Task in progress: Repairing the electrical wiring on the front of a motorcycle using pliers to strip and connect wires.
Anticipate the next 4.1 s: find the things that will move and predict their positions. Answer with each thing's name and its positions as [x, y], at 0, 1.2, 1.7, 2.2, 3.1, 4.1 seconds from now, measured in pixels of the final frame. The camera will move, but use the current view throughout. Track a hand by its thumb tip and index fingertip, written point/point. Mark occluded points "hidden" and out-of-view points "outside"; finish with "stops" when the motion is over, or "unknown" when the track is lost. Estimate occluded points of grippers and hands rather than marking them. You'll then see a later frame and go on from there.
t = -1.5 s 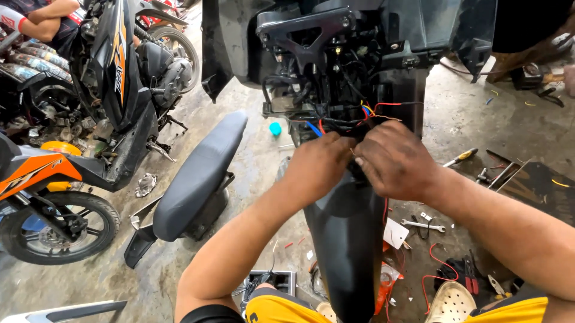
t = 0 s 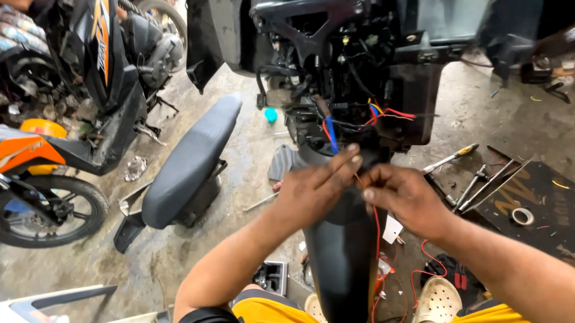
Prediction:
yellow and black pliers: [489, 291] [489, 291] [480, 289] [519, 258] [310, 230] [311, 243]
long thin red wire: [376, 220] [319, 281] [327, 264] [311, 280] [302, 313] [309, 305]
blue, yellow and red wire bundle: [331, 135] hidden [321, 125] [273, 162] [262, 193] [270, 192]
left hand: [349, 181]/[357, 166] [259, 189]/[259, 198] [306, 195]/[284, 183] [270, 198]/[266, 188] [267, 225]/[266, 216] [276, 226]/[277, 221]
right hand: [364, 196]/[361, 195] [547, 298]/[544, 291] [482, 307]/[483, 303] [508, 278]/[520, 282] [330, 263]/[315, 248] [334, 271]/[311, 252]

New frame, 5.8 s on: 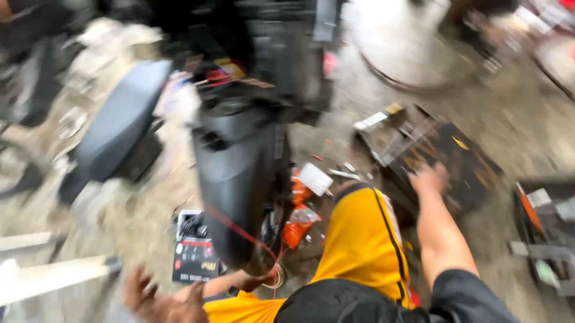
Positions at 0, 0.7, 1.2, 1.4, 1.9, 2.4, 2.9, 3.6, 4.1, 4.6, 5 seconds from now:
roll of black electrical tape: hidden [348, 261] [261, 287] [257, 283] [264, 250] [269, 229] [272, 232] [270, 230] [279, 231] [276, 222] [197, 198]
long thin red wire: [238, 229] [238, 229] [238, 229] [238, 229] [226, 220] [231, 223] [236, 229] [234, 228] [268, 196] [262, 203] [249, 237]
blue, yellow and red wire bundle: hidden [161, 129] [161, 129] [161, 129] [161, 129] [171, 124] [171, 122] [170, 123] [194, 124] [189, 127] [184, 135]
right hand: [408, 175]/[422, 169] [359, 269]/[348, 244] [262, 322]/[255, 275] [263, 312]/[262, 283] [265, 272]/[273, 262] [270, 247]/[278, 238] [272, 251]/[281, 242] [269, 251]/[279, 243] [279, 250]/[288, 241] [282, 240]/[277, 233] [201, 213]/[195, 207]

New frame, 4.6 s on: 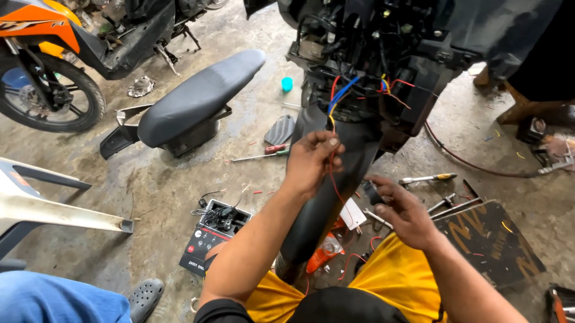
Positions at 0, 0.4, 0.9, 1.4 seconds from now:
roll of black electrical tape: [372, 192] [340, 143] [330, 108] [336, 120]
long thin red wire: [335, 187] [312, 185] [305, 182] [320, 175]
left hand: [337, 139]/[335, 135] [317, 140]/[319, 139] [321, 131]/[327, 133] [325, 133]/[328, 145]
right hand: [374, 207]/[371, 200] [352, 152]/[341, 150] [337, 112]/[335, 117] [341, 124]/[340, 122]

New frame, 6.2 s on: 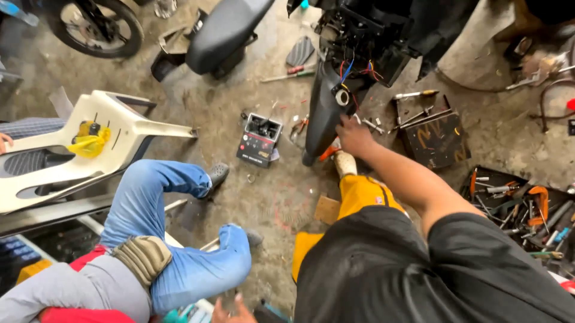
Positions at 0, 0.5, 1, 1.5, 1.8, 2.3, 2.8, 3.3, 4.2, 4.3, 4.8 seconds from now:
roll of black electrical tape: [341, 96] [331, 87] [338, 78] [335, 85] [324, 85] [339, 98] [323, 83] [335, 99] [320, 88] [319, 83] [339, 98]
blue, yellow and red wire bundle: [346, 74] [346, 74] [350, 81] [345, 82] [344, 84] [347, 87] [345, 89] [342, 90] [342, 86] [344, 90] [344, 90]
right hand: [341, 135]/[343, 133] [330, 113]/[329, 102] [347, 89]/[345, 94] [346, 98]/[345, 97] [335, 103]/[333, 96] [345, 111]/[346, 112] [342, 108]/[341, 99] [343, 112]/[342, 110] [338, 106]/[336, 102] [341, 109]/[340, 102] [343, 113]/[347, 109]

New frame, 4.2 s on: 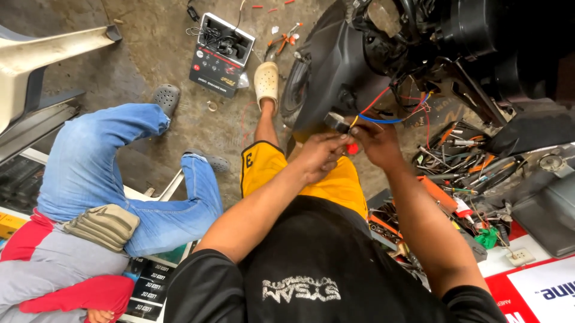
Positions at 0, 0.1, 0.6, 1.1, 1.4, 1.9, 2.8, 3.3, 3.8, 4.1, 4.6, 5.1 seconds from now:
roll of black electrical tape: [338, 123] [340, 118] [363, 138] [354, 127] [364, 139] [346, 125] [349, 130] [363, 135] [360, 135] [370, 140] [344, 119] [370, 150]
blue, yellow and red wire bundle: [372, 119] [373, 120] [373, 117] [376, 120] [373, 120] [376, 125] [377, 123] [373, 125] [384, 123] [380, 120] [375, 119] [389, 125]
left hand: [350, 135]/[350, 140] [350, 134]/[347, 137] [343, 133]/[347, 132] [349, 136]/[351, 137] [343, 134]/[345, 136] [352, 139]/[351, 142] [350, 140]/[352, 140] [353, 136]/[356, 140] [348, 135]/[351, 137] [352, 136]/[354, 135] [354, 135]/[355, 133] [362, 138]/[367, 130]
right hand: [355, 129]/[354, 122] [358, 138]/[360, 128] [360, 148]/[365, 138] [366, 149]/[375, 128] [366, 153]/[368, 140] [362, 143]/[366, 137] [366, 145]/[370, 137] [372, 133]/[364, 127] [362, 154]/[375, 132] [380, 141]/[365, 142] [365, 134]/[363, 129] [356, 165]/[362, 160]

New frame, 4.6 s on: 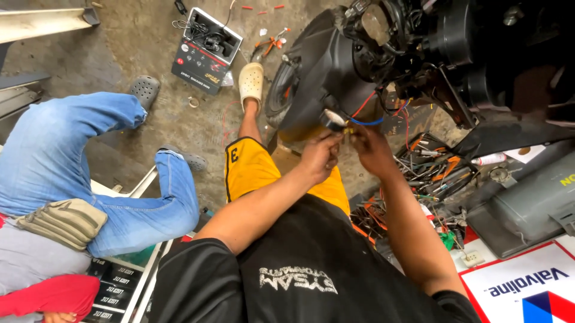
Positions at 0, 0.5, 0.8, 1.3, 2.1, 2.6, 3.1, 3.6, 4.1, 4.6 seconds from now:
roll of black electrical tape: [333, 120] [359, 151] [370, 151] [371, 185] [374, 263] [367, 280] [390, 175] [367, 128] [351, 96] [351, 96]
long thin red wire: hidden hidden hidden hidden hidden hidden hidden [363, 157] [364, 145] [348, 144]
blue, yellow and red wire bundle: [362, 122] [374, 129] [384, 136] [389, 129] [393, 130] [381, 132] [387, 128] [383, 122] [378, 112] [368, 134]
left hand: [343, 136]/[343, 134] [349, 139]/[354, 132] [364, 138]/[365, 138] [372, 137]/[365, 143] [378, 151]/[372, 146] [368, 147]/[360, 147] [374, 144]/[365, 146] [362, 143]/[365, 135] [356, 142]/[367, 125] [355, 141]/[349, 125]
right hand: [352, 136]/[350, 131] [344, 161]/[350, 158] [377, 157]/[373, 148] [372, 142]/[371, 139] [353, 254]/[352, 244] [358, 266]/[355, 258] [384, 173]/[384, 168] [347, 94]/[355, 82] [373, 110]/[373, 108] [353, 130]/[363, 114]

